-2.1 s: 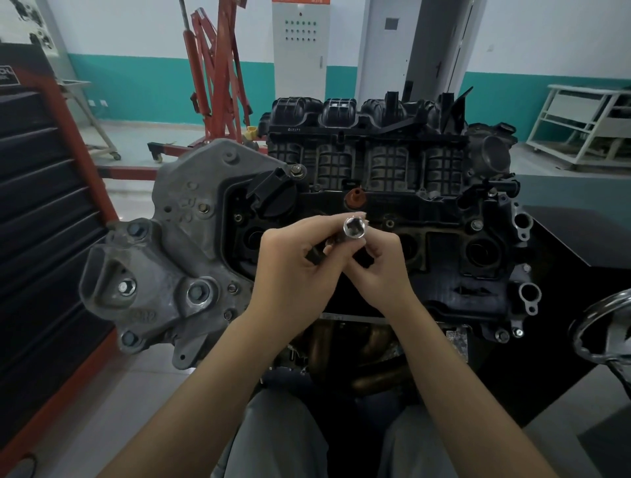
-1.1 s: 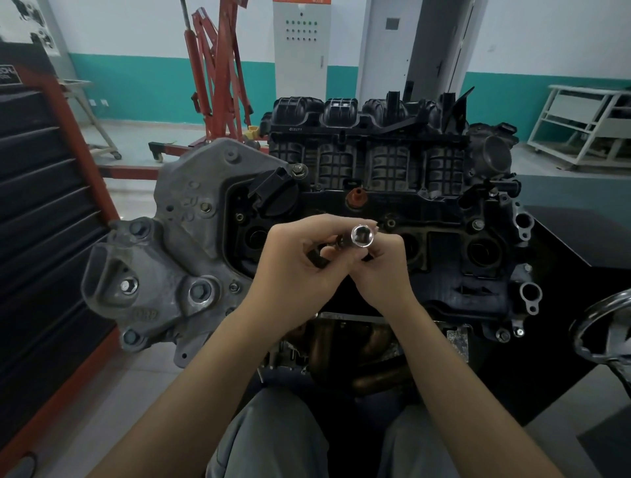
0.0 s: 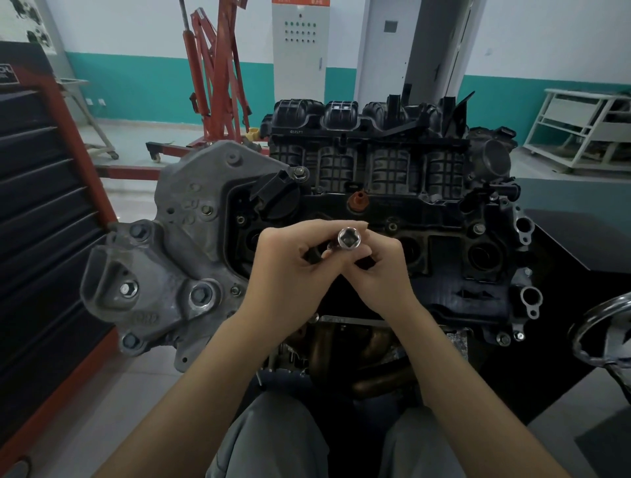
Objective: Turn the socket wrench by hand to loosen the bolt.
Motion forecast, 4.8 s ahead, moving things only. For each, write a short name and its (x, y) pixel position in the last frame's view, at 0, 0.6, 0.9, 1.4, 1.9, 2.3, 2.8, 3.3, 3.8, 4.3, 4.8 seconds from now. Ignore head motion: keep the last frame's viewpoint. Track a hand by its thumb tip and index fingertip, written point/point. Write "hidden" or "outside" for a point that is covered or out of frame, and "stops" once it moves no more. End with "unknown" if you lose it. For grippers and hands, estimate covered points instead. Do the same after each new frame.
chrome socket wrench extension: (347, 239) (352, 237) (346, 228) (356, 238) (363, 237) (355, 238) (363, 238) (356, 233) (361, 239) (361, 254) (359, 251)
left hand: (362, 247)/(366, 221) (356, 249)/(362, 222) (349, 243)/(357, 214) (356, 247)/(360, 218) (363, 251)/(365, 226) (358, 246)/(362, 223) (359, 246)/(361, 223) (355, 243)/(358, 219) (353, 250)/(363, 226) (358, 256)/(369, 232) (361, 255)/(365, 228)
right hand: (331, 247)/(325, 235) (333, 249)/(328, 238) (335, 247)/(328, 231) (340, 243)/(333, 234) (337, 246)/(333, 237) (337, 246)/(334, 236) (336, 247)/(332, 236) (337, 249)/(334, 232) (339, 250)/(335, 234) (344, 244)/(340, 230) (338, 252)/(336, 238)

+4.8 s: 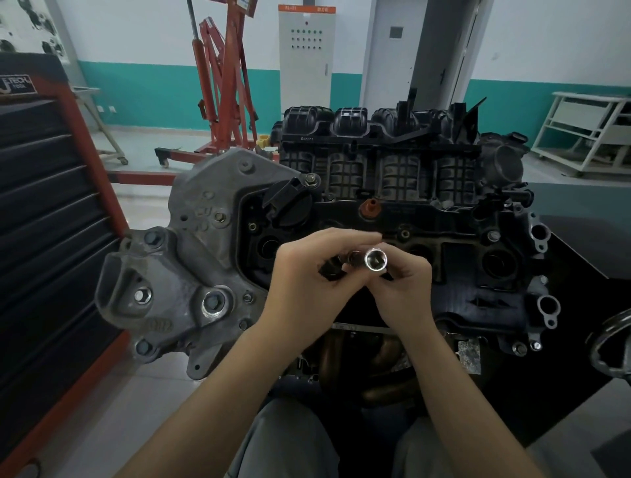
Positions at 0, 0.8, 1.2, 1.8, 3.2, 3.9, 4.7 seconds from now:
chrome socket wrench extension: (373, 259) (378, 249) (384, 245) (390, 250) (368, 243) stops
left hand: (375, 263)/(379, 236) (380, 258)/(386, 235) (383, 261)/(388, 232) (376, 259)/(381, 241) (368, 255)/(375, 233) (368, 253)/(373, 236) (373, 254)/(381, 235)
right hand: (350, 259)/(348, 245) (350, 261)/(350, 244) (348, 260)/(350, 245) (353, 259)/(349, 245) (350, 256)/(344, 243) (343, 258)/(338, 243) (338, 256)/(335, 240)

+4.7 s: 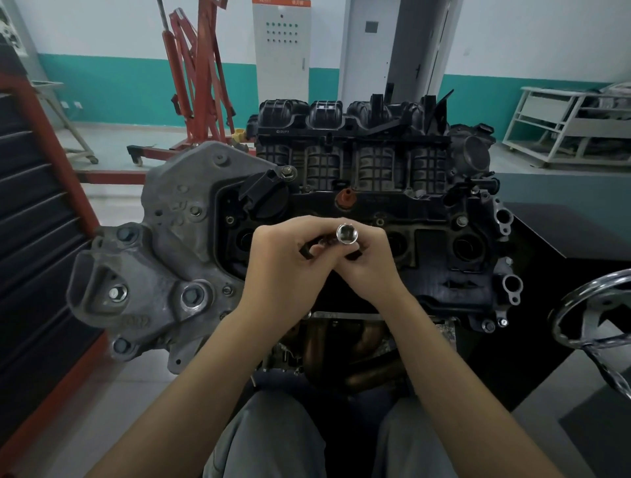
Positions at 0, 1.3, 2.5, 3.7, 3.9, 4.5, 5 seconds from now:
left hand: (348, 240)/(355, 222) (346, 233)/(351, 204) (350, 238)/(354, 218) (350, 240)/(355, 217) (350, 250)/(359, 225) (350, 240)/(351, 218) (348, 237)/(350, 215)

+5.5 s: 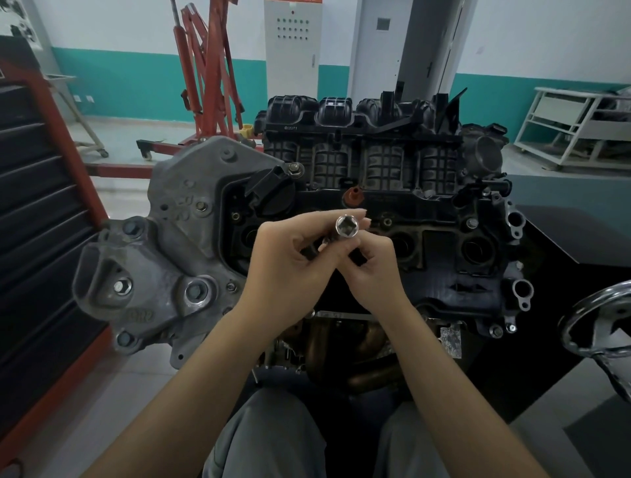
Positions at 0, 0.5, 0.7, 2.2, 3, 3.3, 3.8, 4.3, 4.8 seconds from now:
chrome socket wrench extension: (345, 227) (346, 231) (341, 234) (363, 235) (368, 239) (356, 233) (360, 230) (365, 238) (358, 244)
left hand: (353, 238)/(361, 210) (352, 240)/(364, 218) (361, 241)/(357, 220) (358, 245)/(366, 215) (363, 247)/(370, 215) (359, 241)/(362, 215) (361, 238)/(364, 213) (365, 246)/(370, 222) (362, 246)/(363, 219)

